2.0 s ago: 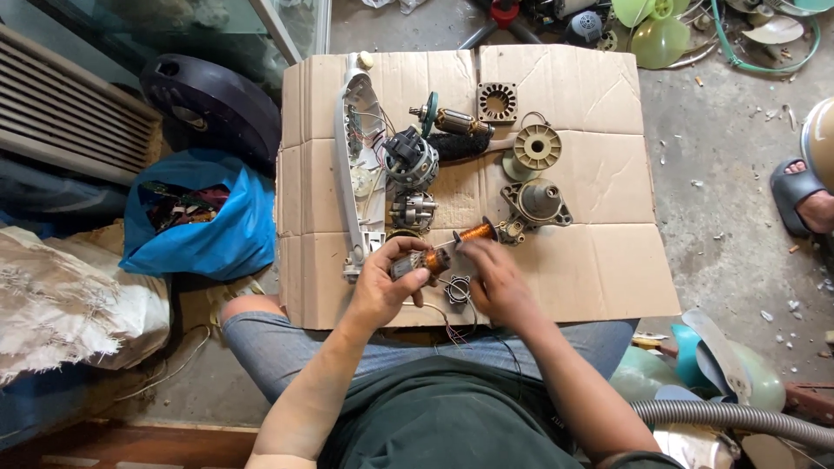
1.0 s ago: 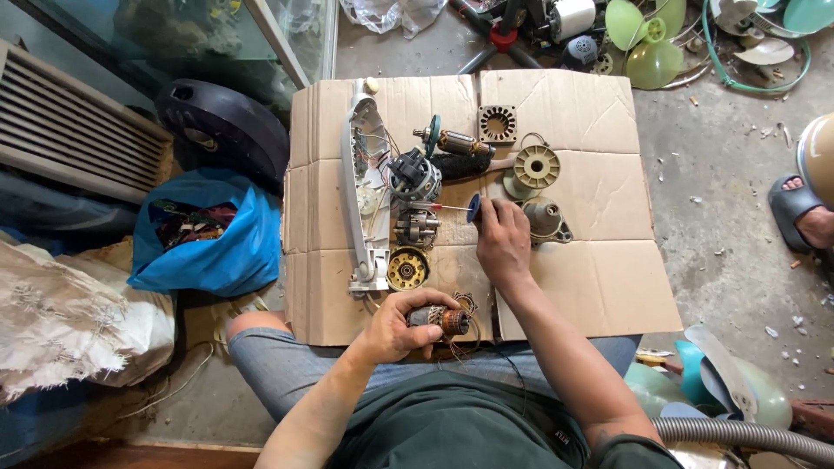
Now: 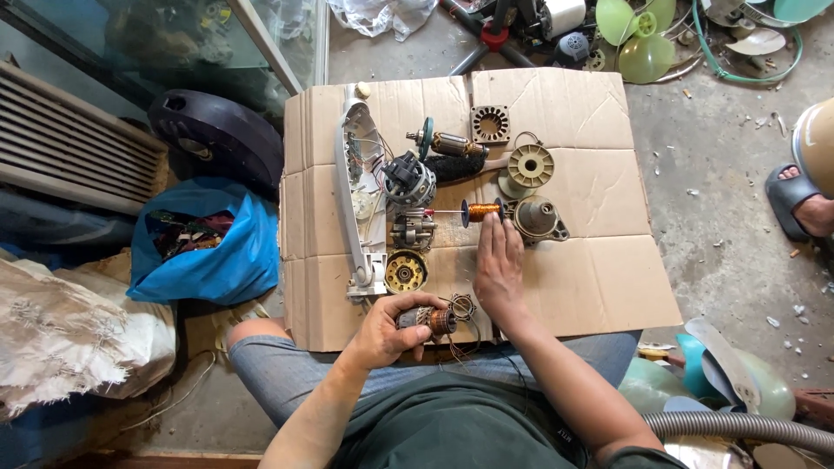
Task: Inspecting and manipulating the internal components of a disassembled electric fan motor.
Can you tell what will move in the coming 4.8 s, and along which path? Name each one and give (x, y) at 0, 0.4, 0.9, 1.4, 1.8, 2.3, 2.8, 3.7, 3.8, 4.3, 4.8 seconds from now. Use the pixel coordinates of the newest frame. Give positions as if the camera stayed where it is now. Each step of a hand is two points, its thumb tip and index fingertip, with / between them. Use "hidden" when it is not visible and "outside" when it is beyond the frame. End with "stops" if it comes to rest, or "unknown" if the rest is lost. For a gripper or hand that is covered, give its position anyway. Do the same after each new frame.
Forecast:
motor armature with copper commutator: (426, 320) (426, 320) (426, 310) (426, 305) (425, 301) (421, 287) (427, 306) (437, 319) (436, 322) (438, 322) (433, 313)
left hand: (428, 329)/(440, 306) (428, 330)/(440, 305) (429, 318)/(441, 293) (425, 311)/(438, 287) (416, 300)/(432, 279) (428, 289)/(429, 269) (444, 306)/(449, 296) (448, 334)/(441, 311) (446, 337)/(440, 315) (462, 332)/(462, 316) (448, 311)/(452, 306)
right hand: (491, 265)/(487, 217) (503, 281)/(494, 231) (476, 319)/(460, 282) (457, 308)/(446, 286) (454, 301)/(442, 294) (453, 321)/(447, 316) (469, 296)/(459, 295) (457, 298)/(450, 298) (456, 302)/(453, 305) (456, 302)/(457, 300) (467, 293)/(463, 291)

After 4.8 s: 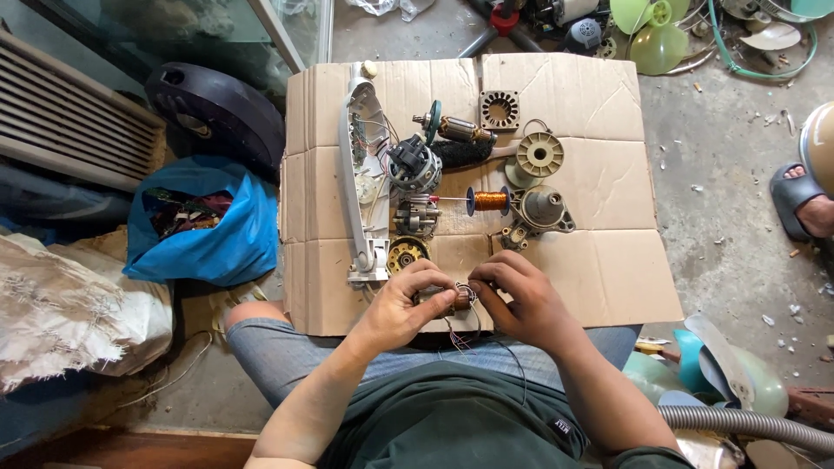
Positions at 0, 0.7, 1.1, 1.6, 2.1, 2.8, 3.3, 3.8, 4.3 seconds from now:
motor armature with copper commutator: (439, 300) (445, 305) (448, 311) (449, 315) (433, 286) (429, 292) (437, 308) (429, 284) (440, 299)
left hand: (454, 298)/(459, 293) (459, 306)/(464, 301) (462, 313)/(467, 308) (465, 344)/(456, 306) (450, 304)/(442, 276) (441, 313)/(437, 284) (445, 328)/(445, 298) (446, 298)/(435, 270) (460, 307)/(467, 286)
right hand: (475, 281)/(471, 278) (472, 286)/(467, 286) (466, 279)/(471, 281) (466, 276)/(471, 278) (456, 300)/(457, 302) (462, 292)/(457, 292) (463, 293)/(456, 294) (461, 294)/(458, 297) (464, 281)/(455, 280)

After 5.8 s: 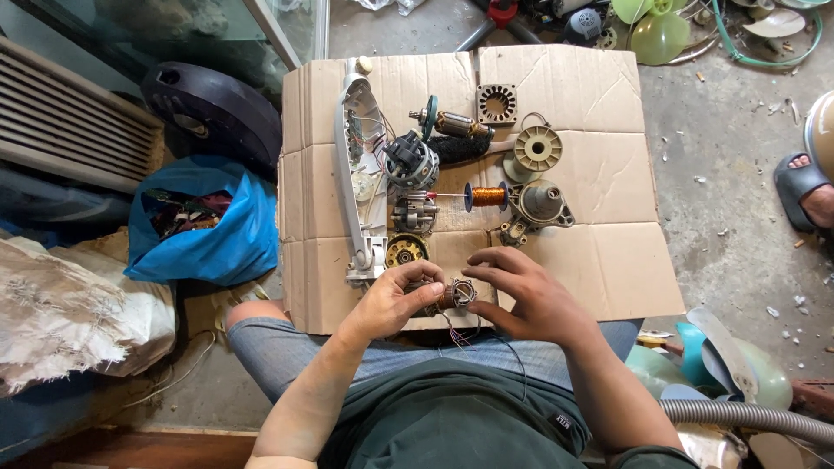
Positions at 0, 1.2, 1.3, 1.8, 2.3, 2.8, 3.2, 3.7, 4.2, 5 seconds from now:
motor armature with copper commutator: (429, 296) (420, 295) (419, 295) (416, 295) (407, 290) (407, 291) (389, 278) (385, 274) (411, 290) (384, 278)
left hand: (443, 289)/(448, 286) (429, 286)/(434, 285) (429, 287)/(433, 285) (428, 286)/(431, 282) (416, 280)/(420, 277) (415, 281)/(420, 277) (394, 262)/(397, 259) (382, 257)/(386, 249) (419, 281)/(423, 274) (384, 257)/(387, 253)
right hand: (470, 304)/(462, 273) (540, 270)/(550, 198) (542, 263)/(566, 193) (562, 230)/(532, 218) (588, 250)/(616, 171) (550, 311)/(586, 173) (558, 286)/(552, 293) (648, 220)/(653, 241) (510, 257)/(477, 246) (533, 235)/(526, 248)

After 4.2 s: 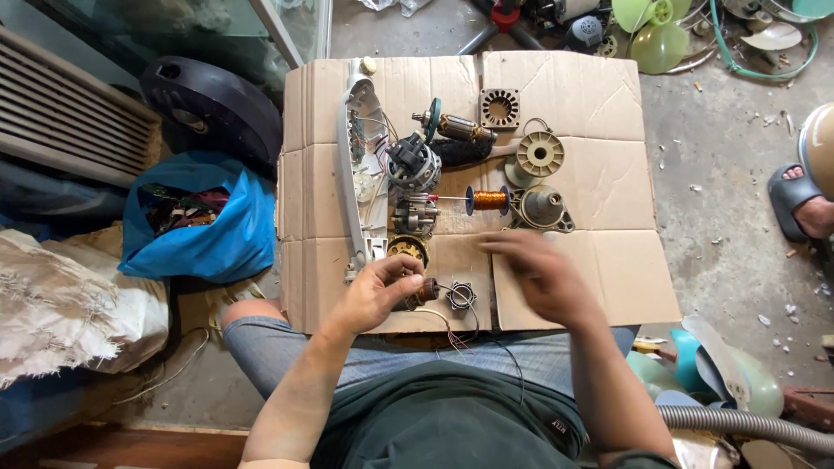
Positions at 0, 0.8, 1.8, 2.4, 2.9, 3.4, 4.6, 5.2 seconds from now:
motor armature with copper commutator: (413, 289) (387, 276) (424, 296) (430, 284) (435, 305) (442, 314) (416, 300) (425, 310)
left hand: (421, 281)/(426, 273) (387, 256)/(389, 252) (436, 286)/(442, 279) (451, 281)/(436, 271) (447, 297)/(434, 295) (450, 304)/(456, 303) (430, 294)/(436, 287) (438, 295)/(446, 290)
right hand: (514, 258)/(481, 247) (536, 236)/(528, 250) (477, 288)/(473, 258) (457, 308)/(466, 307) (463, 287)/(468, 291) (464, 290)/(468, 292) (514, 238)/(556, 225) (462, 292)/(457, 284)

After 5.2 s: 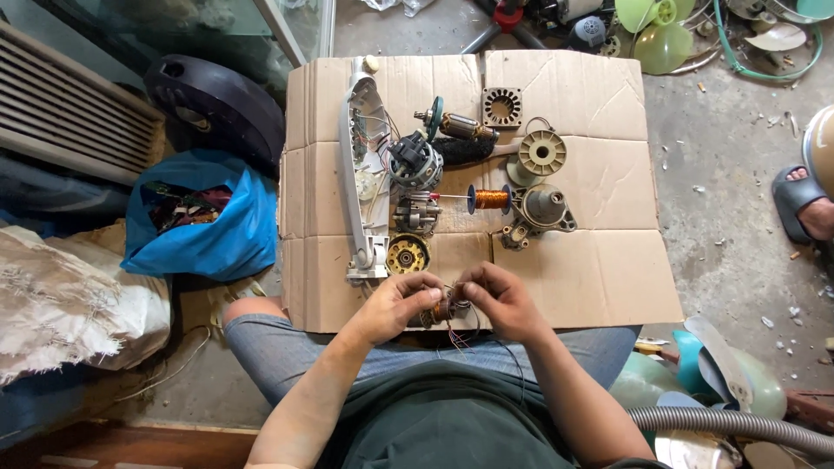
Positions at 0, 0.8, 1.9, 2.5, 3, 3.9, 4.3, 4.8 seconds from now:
motor armature with copper commutator: (429, 309) (413, 308) (393, 266) (389, 268) (394, 272) (384, 259) stops
left hand: (441, 294)/(449, 290) (423, 275)/(430, 277) (384, 240)/(393, 242) (380, 241)/(387, 244) (389, 248)/(395, 251) (374, 232)/(380, 236) (376, 239)/(386, 232) (370, 232)/(377, 235)
right hand: (465, 291)/(460, 284) (477, 297)/(482, 302) (579, 245)/(576, 264) (572, 255)/(601, 211) (568, 232)/(595, 222) (625, 313)/(569, 330) (687, 283)/(585, 201) (626, 314)/(588, 204)

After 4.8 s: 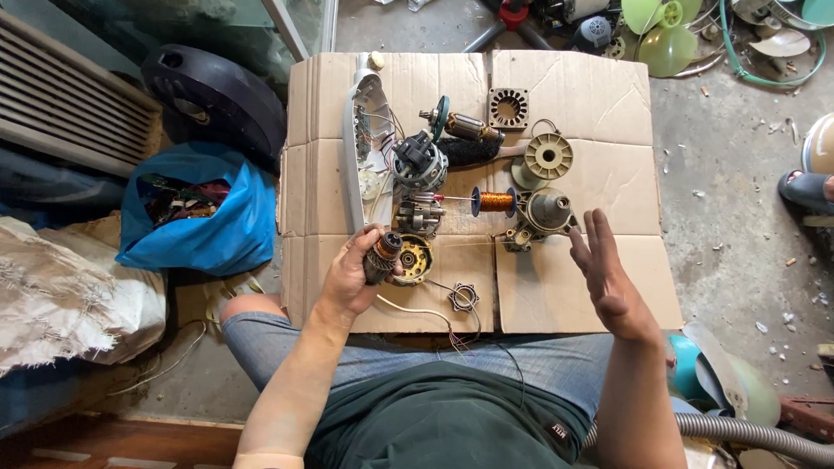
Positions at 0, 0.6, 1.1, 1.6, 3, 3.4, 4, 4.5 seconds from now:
motor armature with copper commutator: (382, 257) (376, 252) (374, 253) (370, 251) (365, 253) (363, 250) (369, 253) (368, 256)
left hand: (372, 231)/(378, 234) (366, 225)/(372, 227) (365, 225)/(371, 226) (359, 225)/(364, 225) (355, 225)/(362, 224) (353, 222)/(360, 221) (358, 224)/(364, 225) (361, 225)/(365, 225)
right hand: (629, 319)/(592, 208) (569, 259)/(552, 301) (623, 327)/(594, 334) (587, 257)/(641, 206) (483, 237)/(583, 144) (554, 317)/(557, 158) (528, 304)/(514, 215) (538, 229)/(574, 175)

